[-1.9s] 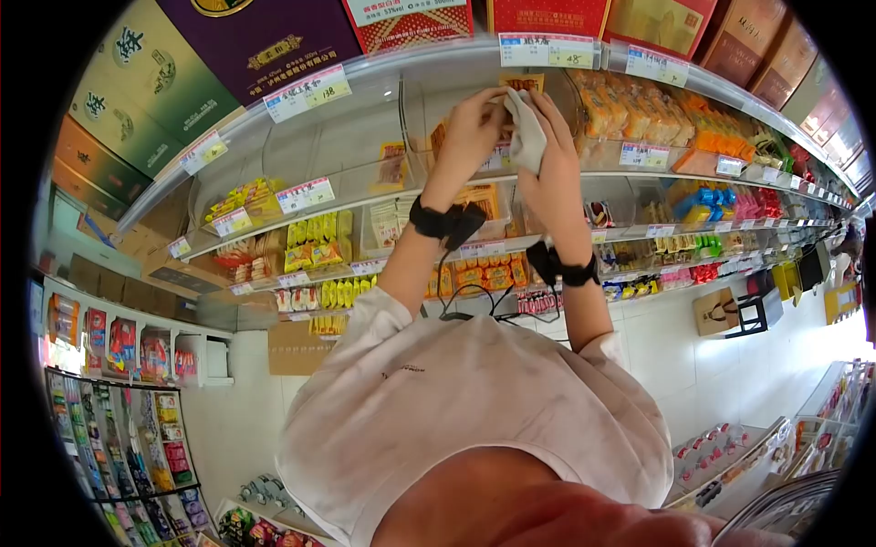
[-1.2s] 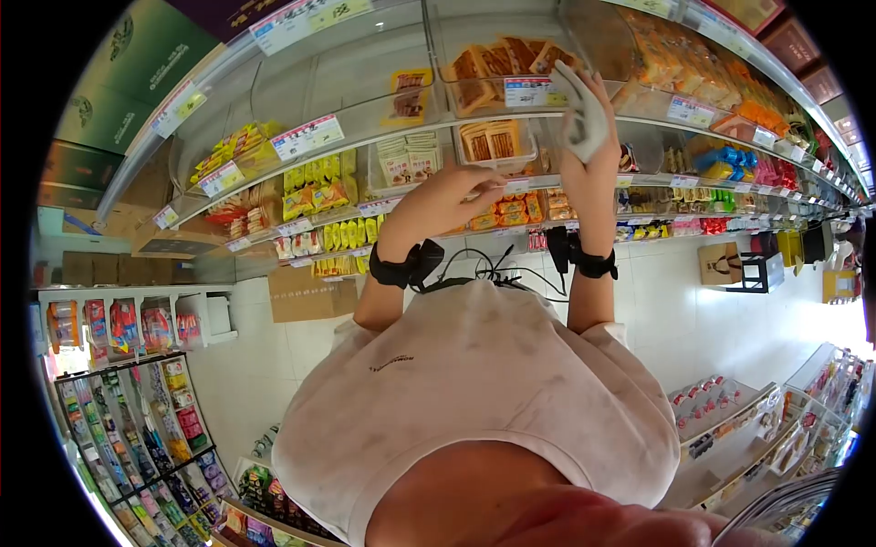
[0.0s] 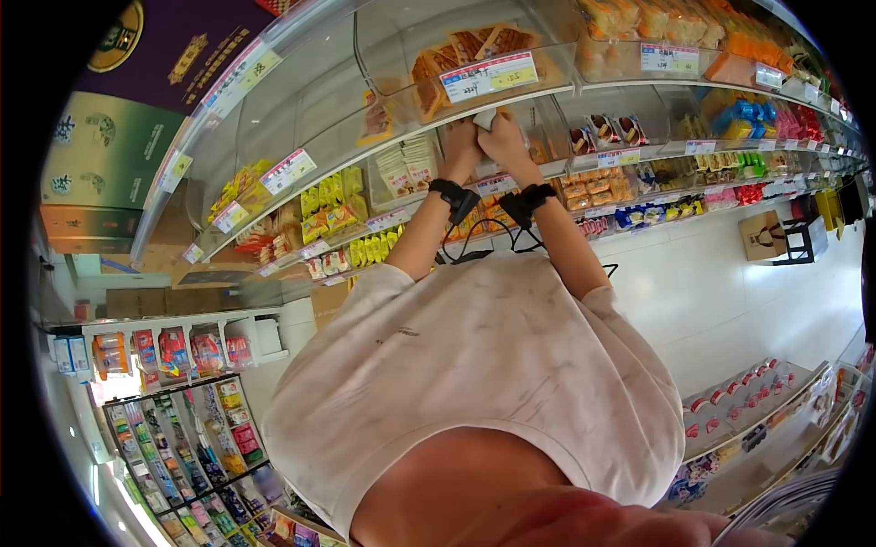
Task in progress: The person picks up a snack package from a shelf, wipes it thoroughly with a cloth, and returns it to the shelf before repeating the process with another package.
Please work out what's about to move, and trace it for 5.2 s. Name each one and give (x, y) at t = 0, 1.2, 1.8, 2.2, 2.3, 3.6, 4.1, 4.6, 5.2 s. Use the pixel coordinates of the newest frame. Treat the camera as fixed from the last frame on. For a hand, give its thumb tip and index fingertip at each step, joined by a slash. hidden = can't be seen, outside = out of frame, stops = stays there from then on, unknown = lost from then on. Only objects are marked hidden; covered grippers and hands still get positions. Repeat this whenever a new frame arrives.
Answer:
gray cleaning cloth: (486, 119) (526, 124) (460, 181) (381, 228) (385, 226) (603, 245) (582, 262) (585, 236) (485, 199)
orange snack stick packet: hidden (471, 137) (418, 191) (377, 202) (380, 204) (488, 248) (481, 257) (505, 229) (472, 247)
left hand: (485, 139)/(480, 121) (438, 137)/(440, 131) (392, 203)/(391, 190) (350, 219)/(397, 198) (347, 224)/(395, 197) (471, 253)/(466, 225) (466, 260)/(461, 234) (486, 250)/(479, 210) (429, 245)/(471, 212)
right hand: (482, 124)/(484, 115) (507, 126)/(513, 121) (445, 181)/(446, 164) (374, 241)/(374, 204) (375, 238)/(379, 198) (652, 211)/(614, 182) (615, 223)/(580, 203) (545, 240)/(557, 208) (462, 233)/(472, 189)

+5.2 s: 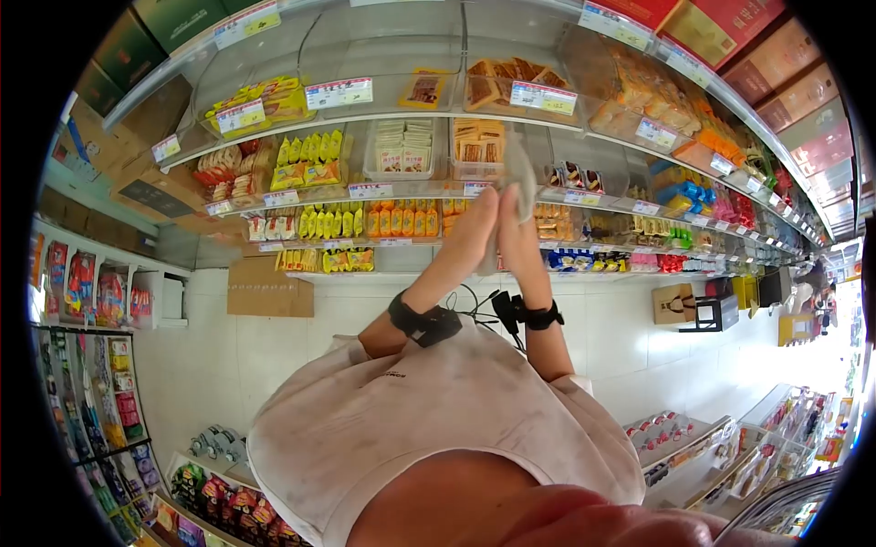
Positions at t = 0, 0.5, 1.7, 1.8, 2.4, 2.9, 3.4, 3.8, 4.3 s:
gray cleaning cloth: (519, 178) (523, 166) (434, 190) (444, 184) (549, 134) (552, 114) (549, 69) (609, 122) (509, 138)
orange snack stick packet: (517, 202) (495, 206) (399, 173) (403, 171) (479, 156) (549, 70) hidden hidden hidden
left hand: (489, 188)/(507, 183) (502, 210)/(512, 190) (393, 190)/(395, 181) (396, 186)/(398, 183) (457, 155)/(465, 156) (518, 76)/(529, 71) (526, 171)/(527, 169) (488, 146)/(490, 155) (480, 144)/(483, 135)
right hand: (497, 196)/(504, 170) (520, 180)/(526, 165) (418, 169)/(425, 162) (429, 163)/(434, 157) (517, 123)/(543, 100) (546, 132)/(555, 95) (553, 81)/(549, 51) (602, 119)/(610, 109) (500, 133)/(506, 128)

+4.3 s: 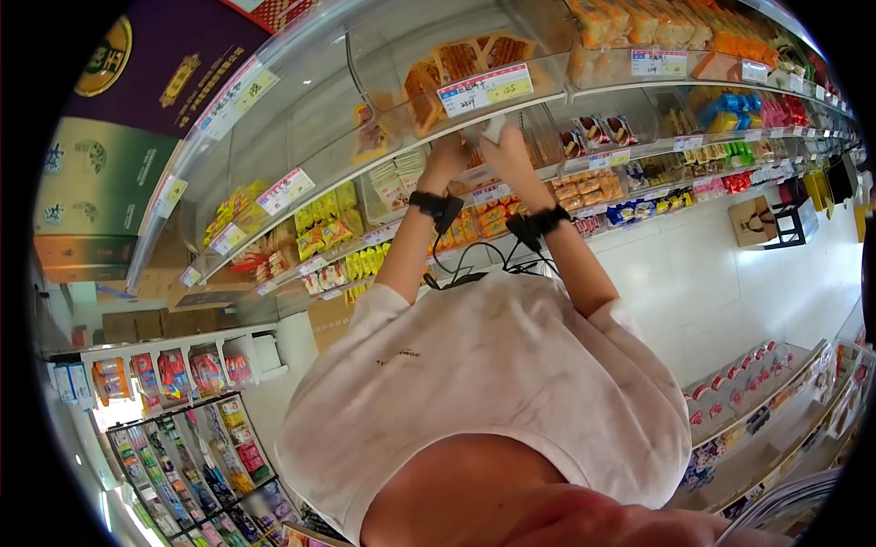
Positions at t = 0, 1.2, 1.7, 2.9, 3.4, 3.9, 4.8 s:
gray cleaning cloth: (491, 130) (493, 169) (455, 230) (637, 259) (555, 280) (544, 229) (582, 266)
orange snack stick packet: hidden (447, 185) (411, 232) (573, 251) (545, 266) (517, 281) (509, 248)
left hand: (469, 143)/(470, 132) (418, 186)/(424, 180) (389, 234)/(391, 221) (569, 247)/(565, 221) (500, 226)/(550, 205) (530, 279)/(531, 218) (486, 260)/(479, 227)
right hand: (479, 131)/(485, 119) (473, 165)/(474, 160) (431, 232)/(441, 218) (612, 272)/(618, 249) (549, 317)/(558, 267) (534, 243)/(546, 200) (566, 261)/(574, 228)

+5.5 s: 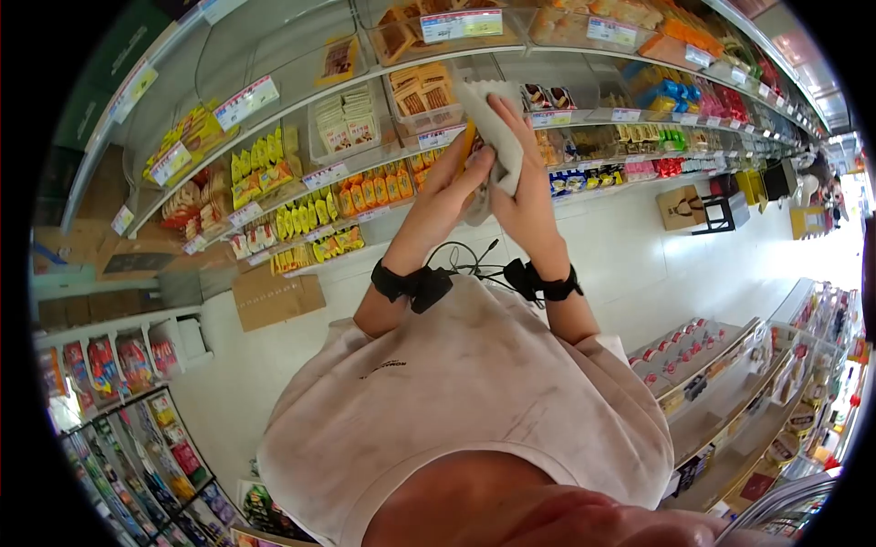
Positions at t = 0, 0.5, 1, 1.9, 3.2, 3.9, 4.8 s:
gray cleaning cloth: (497, 139) (558, 145) (568, 149) (523, 124) (420, 116) (464, 36) outside
orange snack stick packet: (468, 144) (499, 151) (502, 151) (449, 181) (367, 123) outside hidden
left hand: (472, 144)/(489, 126) (489, 149)/(493, 134) (489, 155)/(487, 137) (444, 186)/(440, 179) (344, 161)/(357, 145) (430, 30)/(437, 21) (396, 81)/(400, 72)
right hand: (499, 166)/(492, 112) (563, 138)/(554, 123) (573, 156)/(566, 130) (521, 124)/(520, 106) (398, 107)/(405, 98) (451, 51)/(452, 16) (428, 7)/outside

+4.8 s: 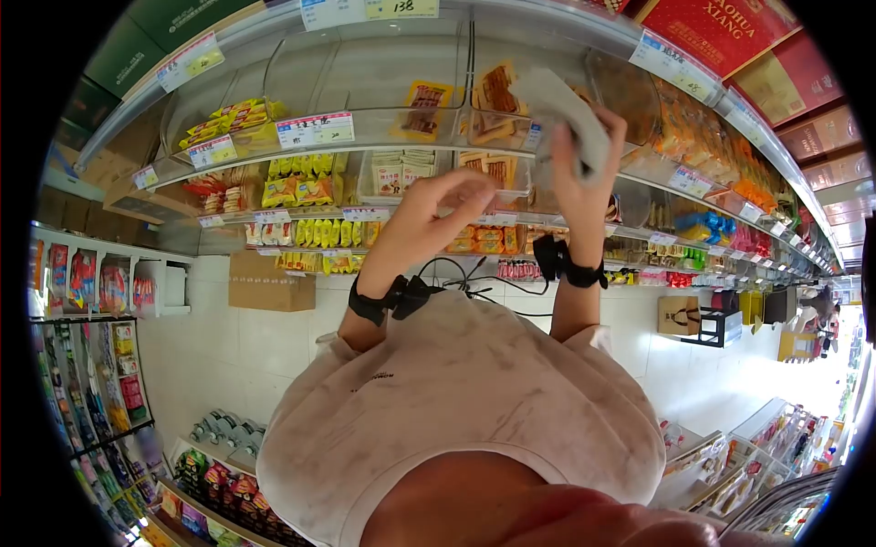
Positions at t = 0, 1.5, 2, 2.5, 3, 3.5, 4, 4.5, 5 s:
gray cleaning cloth: (569, 123) (490, 336) (571, 377) (564, 389) (482, 338) (437, 290) (489, 227) (490, 164) (502, 167)
left hand: (491, 198)/(495, 182) (479, 332)/(485, 309) (544, 370)/(559, 357) (556, 391)/(576, 371) (451, 287)/(485, 296) (421, 293)/(435, 266) (469, 217)/(465, 216) (485, 160)/(483, 156) (489, 170)/(493, 148)
right hand: (554, 128)/(571, 103) (523, 335)/(528, 313) (588, 383)/(592, 372) (569, 391)/(576, 365) (494, 365)/(496, 336) (442, 289)/(463, 257) (505, 239)/(513, 212) (492, 160)/(494, 148) (500, 169)/(506, 153)

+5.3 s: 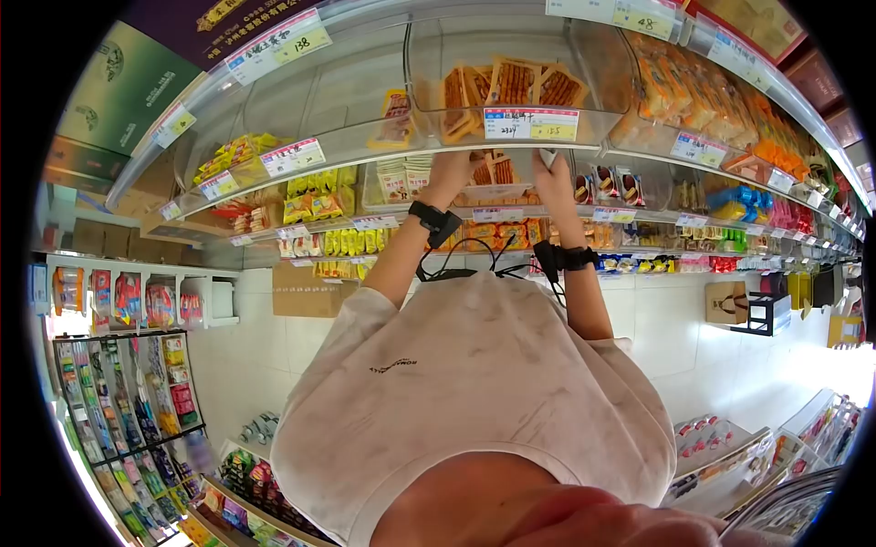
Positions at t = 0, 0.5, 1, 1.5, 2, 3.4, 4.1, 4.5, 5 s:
gray cleaning cloth: (546, 159) (513, 177) (448, 219) (405, 256) (503, 225) (556, 308) (462, 306) (523, 253) (532, 277)
orange snack stick packet: (493, 168) (467, 176) (412, 229) (388, 212) (466, 288) (466, 292) (465, 261) (466, 279) (467, 300)
left hand: (484, 162)/(479, 147) (448, 174)/(444, 170) (388, 227)/(389, 224) (364, 238)/(412, 219) (480, 299)/(484, 265) (458, 292)/(458, 274) (400, 267)/(465, 247) (476, 312)/(504, 269) (464, 300)/(454, 274)
right hand: (533, 153)/(537, 147) (512, 178)/(511, 171) (444, 214)/(446, 205) (395, 281)/(400, 254) (513, 238)/(499, 222) (586, 303)/(562, 266) (482, 332)/(488, 288) (489, 284)/(493, 255) (519, 283)/(514, 269)

